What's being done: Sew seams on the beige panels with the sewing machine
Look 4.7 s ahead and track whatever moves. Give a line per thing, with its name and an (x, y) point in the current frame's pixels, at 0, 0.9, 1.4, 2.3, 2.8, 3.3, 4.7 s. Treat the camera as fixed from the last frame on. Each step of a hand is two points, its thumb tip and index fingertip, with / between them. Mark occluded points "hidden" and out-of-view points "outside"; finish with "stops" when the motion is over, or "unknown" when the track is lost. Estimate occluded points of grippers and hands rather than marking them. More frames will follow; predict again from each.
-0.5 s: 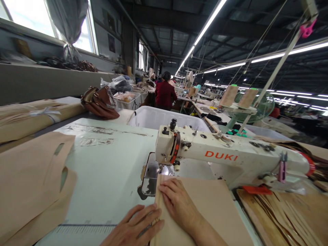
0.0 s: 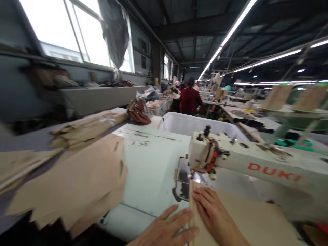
rectangular beige lining panel: (243, 220) (243, 224) (260, 245) (260, 242) outside (255, 245) (245, 212)
beige zipper with metal pull: (193, 213) (190, 216) (193, 222) (194, 217) (193, 221) (193, 221) (194, 209)
beige panel with zipper slot: (79, 181) (77, 187) (161, 203) (165, 205) (162, 217) (162, 215) (168, 189)
left hand: (176, 234)/(188, 227) (93, 142)/(100, 142) (182, 229)/(189, 221) (189, 193)/(189, 187) (185, 197)/(190, 186) (185, 201)/(191, 190) (189, 200)/(194, 182)
right hand: (198, 202)/(189, 195) (195, 206)/(188, 196) (197, 212)/(190, 200) (201, 217)/(190, 205) (201, 216)/(189, 203) (201, 216)/(189, 200) (199, 192)/(191, 180)

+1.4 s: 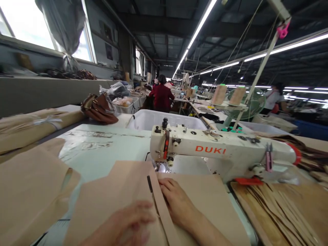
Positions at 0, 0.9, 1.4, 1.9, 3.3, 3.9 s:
rectangular beige lining panel: (205, 207) (204, 205) (201, 209) (201, 208) (197, 186) (202, 205)
beige zipper with metal pull: (156, 208) (158, 204) (156, 208) (156, 208) (159, 197) (160, 205)
beige panel with zipper slot: (120, 202) (128, 203) (123, 215) (123, 213) (132, 186) (125, 209)
left hand: (142, 219)/(151, 209) (154, 184)/(155, 178) (150, 188)/(156, 177) (150, 192)/(157, 180) (154, 191)/(160, 173) (151, 226)/(156, 193)
right hand: (160, 198)/(154, 190) (163, 202)/(154, 195) (163, 201)/(153, 193) (163, 201)/(153, 190) (164, 181)/(157, 171) (177, 213)/(172, 212)

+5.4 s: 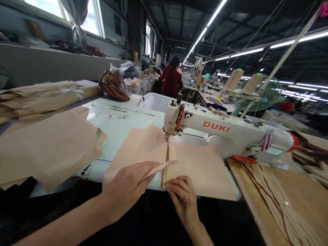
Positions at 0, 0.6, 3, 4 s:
rectangular beige lining panel: (199, 169) (203, 168) (197, 152) hidden
beige zipper with metal pull: (166, 164) (167, 162) (167, 149) (167, 146)
beige panel with zipper slot: (139, 159) (139, 163) (144, 141) (146, 146)
left hand: (154, 172)/(164, 167) (139, 196)/(164, 188) (159, 170)/(168, 155) (157, 178)/(167, 156)
right hand: (169, 189)/(165, 186) (171, 189)/(167, 196) (173, 151)/(164, 145) unknown

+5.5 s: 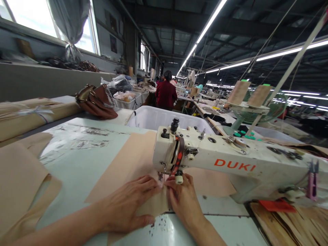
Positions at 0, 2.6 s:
beige panel with zipper slot: (131, 178) (198, 204)
left hand: (151, 223)/(165, 189) (152, 216)/(163, 211)
right hand: (173, 188)/(162, 185) outside/(317, 147)

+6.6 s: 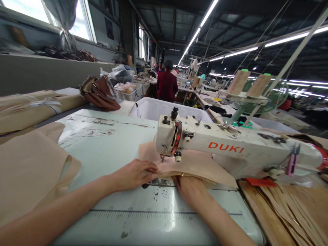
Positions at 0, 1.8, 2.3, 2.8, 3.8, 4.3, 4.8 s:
beige zipper with metal pull: (187, 176) (185, 164) (185, 165) hidden hidden hidden (162, 200)
beige panel with zipper slot: (187, 165) (184, 160) (184, 161) (185, 159) (183, 158) (184, 158) (191, 207)
left hand: (155, 175)/(159, 171) (157, 189)/(164, 165) (158, 190)/(164, 166) (156, 189)/(164, 169) (157, 187)/(164, 164) (157, 185)/(163, 167) unknown

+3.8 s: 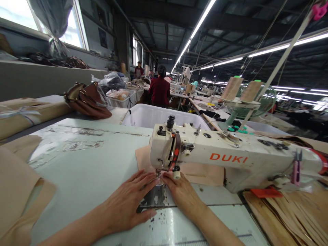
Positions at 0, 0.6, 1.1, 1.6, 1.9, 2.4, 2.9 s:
beige zipper with metal pull: hidden hidden (159, 230) (162, 240) (162, 242) (161, 237) (164, 242)
beige panel with zipper slot: (182, 171) (182, 171) (195, 235) outside outside outside outside
right hand: (166, 185)/(160, 176) (179, 181)/(177, 171) outside outside outside outside outside

